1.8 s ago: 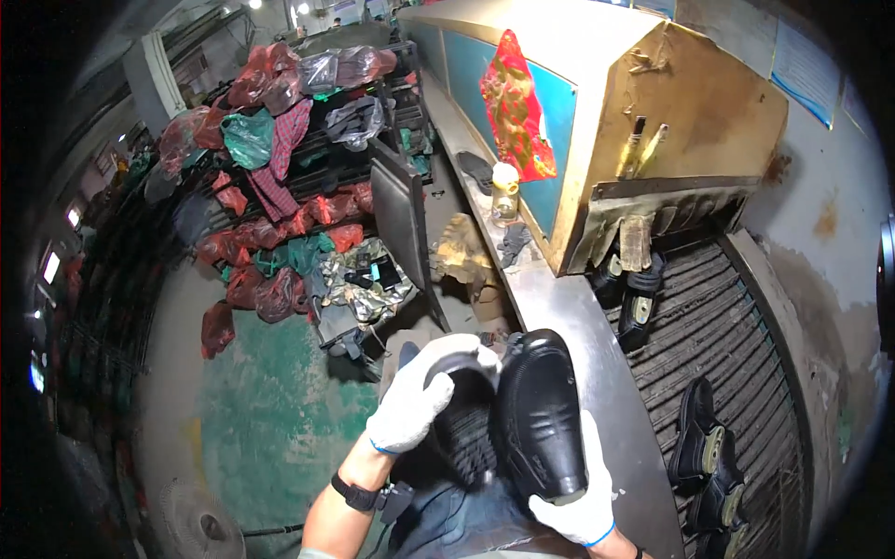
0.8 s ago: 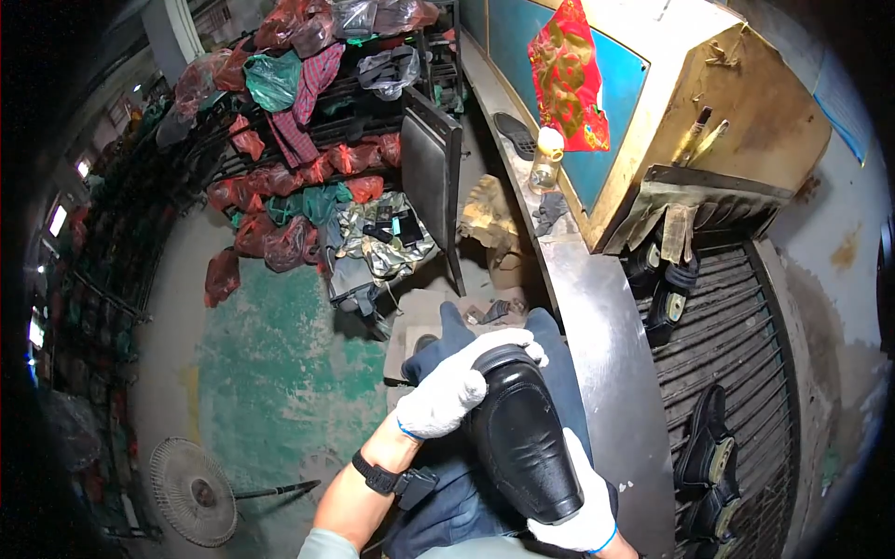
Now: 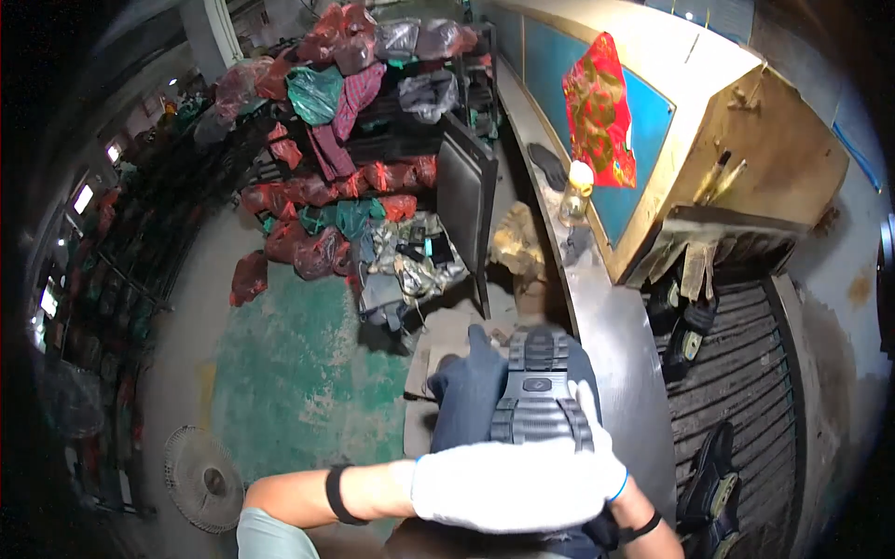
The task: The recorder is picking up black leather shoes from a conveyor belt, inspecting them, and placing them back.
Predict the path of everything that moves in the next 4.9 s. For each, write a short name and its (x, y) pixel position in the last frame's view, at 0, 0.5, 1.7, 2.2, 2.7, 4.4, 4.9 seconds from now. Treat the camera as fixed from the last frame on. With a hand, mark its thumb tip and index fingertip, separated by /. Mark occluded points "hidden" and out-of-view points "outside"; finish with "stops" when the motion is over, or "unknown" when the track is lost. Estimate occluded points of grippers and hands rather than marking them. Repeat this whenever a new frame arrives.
black leather shoe: (538, 412) (520, 442) (518, 362) (538, 423) (561, 487) (570, 475) (714, 465)
black rubber sole: (538, 398) (546, 480) (523, 452) (504, 496) (507, 469) (496, 458) (658, 471)
left hand: (536, 511)/(586, 480) (520, 543)/(551, 528) (508, 441)/(491, 416) (545, 525)/(494, 442) (525, 558)/(548, 525) (499, 388)/(537, 384) (607, 414)/(620, 407)
right hand: (546, 475)/(574, 386) (562, 495)/(548, 465) (539, 454)/(559, 414) (540, 491)/(547, 465) (589, 483)/(550, 472) (551, 543)/(562, 459) (688, 509)/(703, 460)

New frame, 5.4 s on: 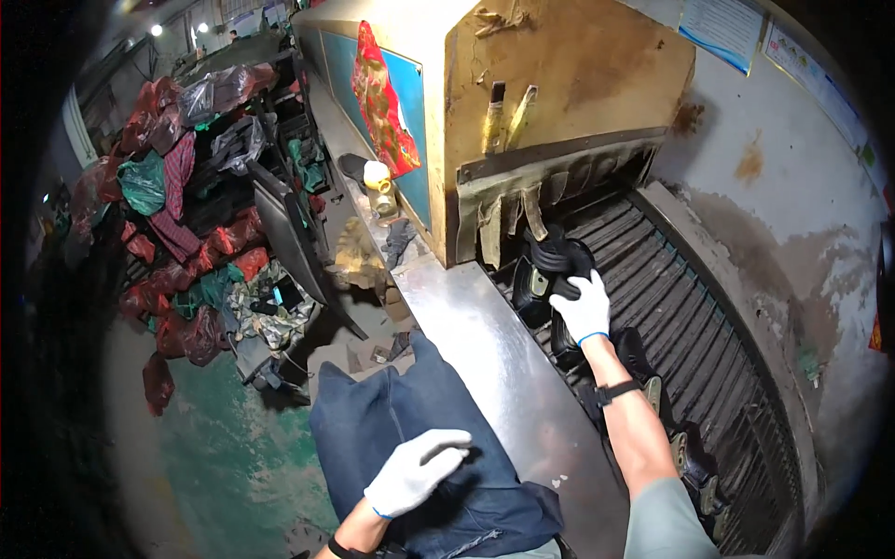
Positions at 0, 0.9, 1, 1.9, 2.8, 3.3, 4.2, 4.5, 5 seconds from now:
black leather shoe: (565, 340) (589, 331) (597, 341) (381, 478) (364, 469) (403, 482) (326, 432) (350, 411) (329, 456)
black rubber sole: (573, 273) (406, 479) (401, 481) (341, 412) (356, 410) (422, 468) (395, 486) (405, 470) (400, 515)
left hand: (455, 460)/(463, 444) (395, 445)/(388, 406) (382, 443)/(383, 402) (305, 439)/(356, 380) (339, 476)/(359, 382) (459, 552)/(476, 533) (391, 498)/(365, 466) (379, 465)/(353, 447) (431, 544)/(353, 478)
right hand: (555, 302)/(574, 276) (589, 337)/(587, 322) (617, 358)/(600, 345) (437, 544)/(450, 461) (410, 523)/(425, 445) (403, 428)/(392, 405) (416, 510)/(401, 468) (421, 464)/(421, 427) (422, 510)/(420, 475)

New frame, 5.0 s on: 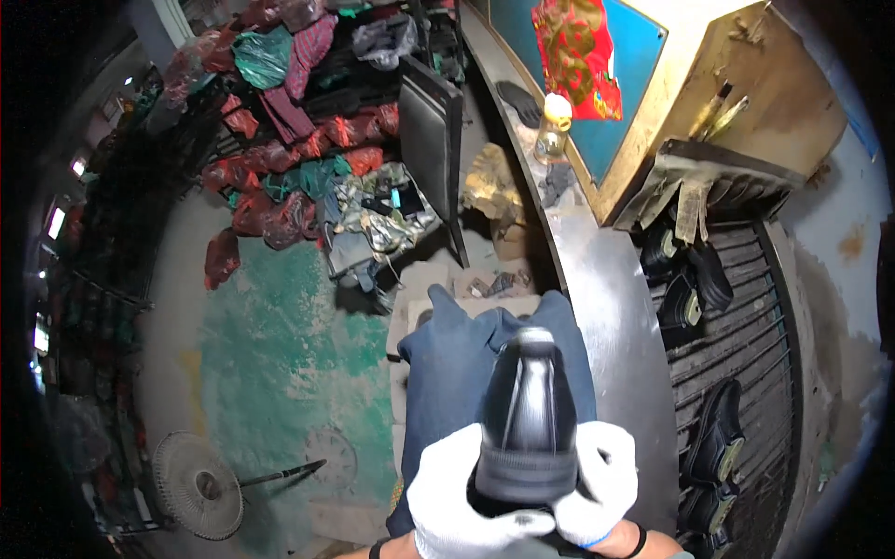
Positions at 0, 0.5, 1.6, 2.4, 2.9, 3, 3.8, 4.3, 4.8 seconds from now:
black leather shoe: (529, 405) (548, 446) (497, 454) (669, 458) (711, 416) stops
black rubber sole: (526, 475) (499, 429) (453, 403) (638, 447) hidden hidden hidden hidden hidden
black leather shoe: (681, 307) (681, 307) (681, 307) (681, 307) (681, 307) (681, 307) (691, 329) (678, 374) (547, 430)
black rubber sole: (710, 275) (710, 275) (710, 275) (710, 275) (720, 293) (722, 296) (504, 430) (531, 436) (492, 396)
left hand: (551, 512)/(498, 426) (534, 518)/(538, 462) (491, 428)/(466, 364) (602, 372)/(611, 358) (565, 407)/(573, 397) (575, 416)/(585, 406) (497, 396)/(490, 355) (509, 372)/(539, 349) (476, 364)/(524, 320)
right hand: (544, 473)/(569, 436) (580, 465)/(544, 440) (499, 522)/(522, 435) (687, 474)/(675, 457) (719, 312)/(720, 304) (718, 312)/(718, 302) (689, 329)/(696, 320) (710, 420)/(656, 361) (538, 520)/(595, 422)

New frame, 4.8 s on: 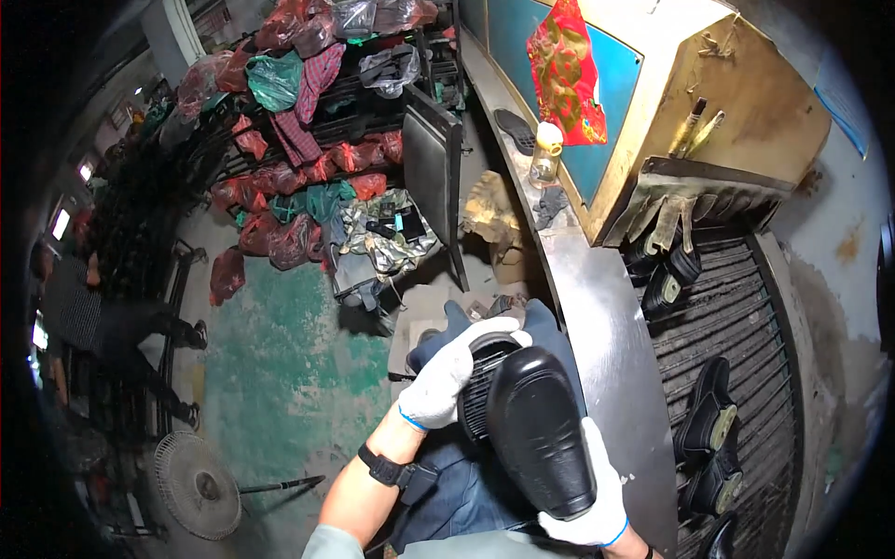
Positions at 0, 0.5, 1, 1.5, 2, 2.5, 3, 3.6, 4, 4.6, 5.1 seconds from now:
black leather shoe: (540, 430) (520, 430) (512, 417) (512, 416) (510, 424) (481, 365) (493, 343) (499, 397) (445, 404) (545, 455) (529, 449)
black rubber sole: (484, 384) (490, 355) (470, 374) (511, 409) (516, 509) (495, 420) (500, 391) (487, 473) (461, 439) (501, 460) (483, 408)
left hand: (470, 359)/(515, 325) (474, 376)/(523, 329) (466, 386)/(519, 326) (511, 530)/(546, 515) (514, 528)/(531, 512) (500, 468)/(502, 421) (493, 408)/(465, 383) (513, 504)/(447, 420) (422, 458)/(387, 412) (469, 441)/(464, 398) (495, 464)/(486, 387)
right hand: (533, 518)/(586, 422) (521, 519)/(566, 429) (520, 510)/(560, 421) (568, 401)/(561, 334) (564, 556)/(522, 545) (528, 490)/(516, 435) (528, 425)/(543, 395) (520, 462)/(527, 432) (524, 470)/(525, 435) (578, 470)/(542, 451) (518, 506)/(552, 390)

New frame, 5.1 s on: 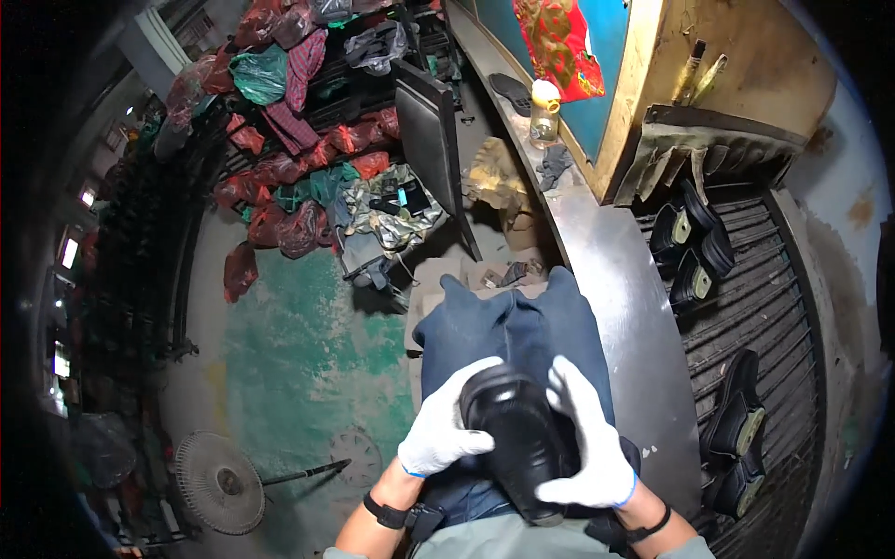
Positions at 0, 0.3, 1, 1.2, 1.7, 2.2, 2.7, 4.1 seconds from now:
black leather shoe: (522, 440) (493, 440) (691, 414) (723, 368) (733, 398) stops
black rubber sole: (478, 391) (449, 387) (658, 404) hidden hidden hidden hidden hidden
black leather shoe: (692, 282) (692, 282) (692, 282) (692, 282) (692, 282) (702, 299) (717, 379) (527, 411)
black rubber sole: (716, 249) (716, 249) (716, 249) (716, 249) (729, 292) (517, 408) (513, 413) (497, 326)
left hand: (500, 448)/(490, 364) (489, 424)/(471, 356) (570, 349)/(588, 343) (542, 394)/(553, 381) (567, 407)/(579, 386) (525, 391)/(510, 351) (509, 381)/(504, 314) (459, 352)/(533, 293)
right hand: (523, 493)/(560, 365) (500, 524)/(522, 426) (703, 432)/(707, 389) (732, 367)/(746, 346) (711, 323)/(722, 312) (690, 294)/(709, 283) (728, 415)/(691, 376) (533, 491)/(577, 408)

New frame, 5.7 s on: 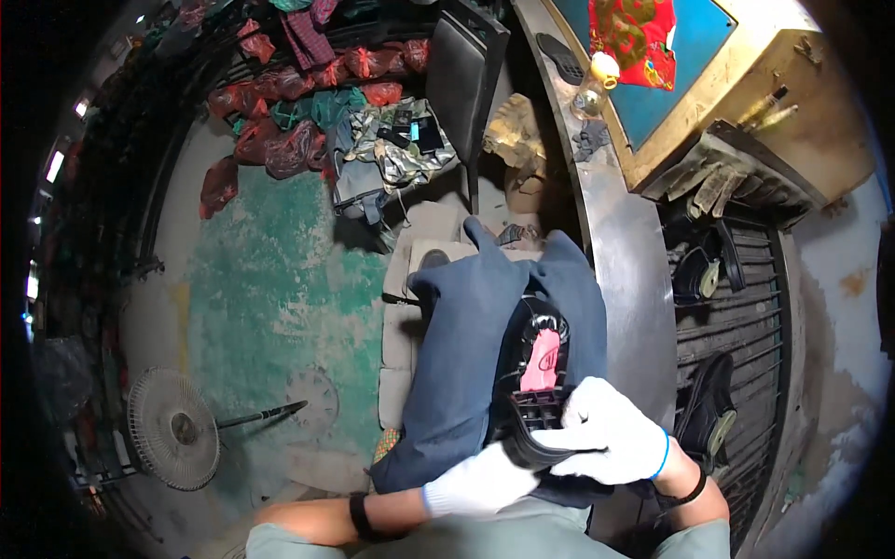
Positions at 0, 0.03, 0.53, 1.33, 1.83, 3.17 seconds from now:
black leather shoe: (534, 356) (534, 355) (534, 318) (547, 349) (556, 399) (512, 403)
black rubber sole: (545, 426) (542, 427) (538, 365) (528, 429) (510, 381) (471, 339)
left hand: (519, 482)/(539, 461) (516, 484)/(533, 459) (524, 383)/(512, 337) (574, 454)/(511, 364) (548, 496)/(573, 446) (516, 378)/(491, 307)
right hand: (559, 478)/(541, 442) (558, 472)/(542, 433) (551, 391)/(562, 352) (548, 439)/(580, 400) (589, 418)/(549, 404) (503, 467)/(541, 390)

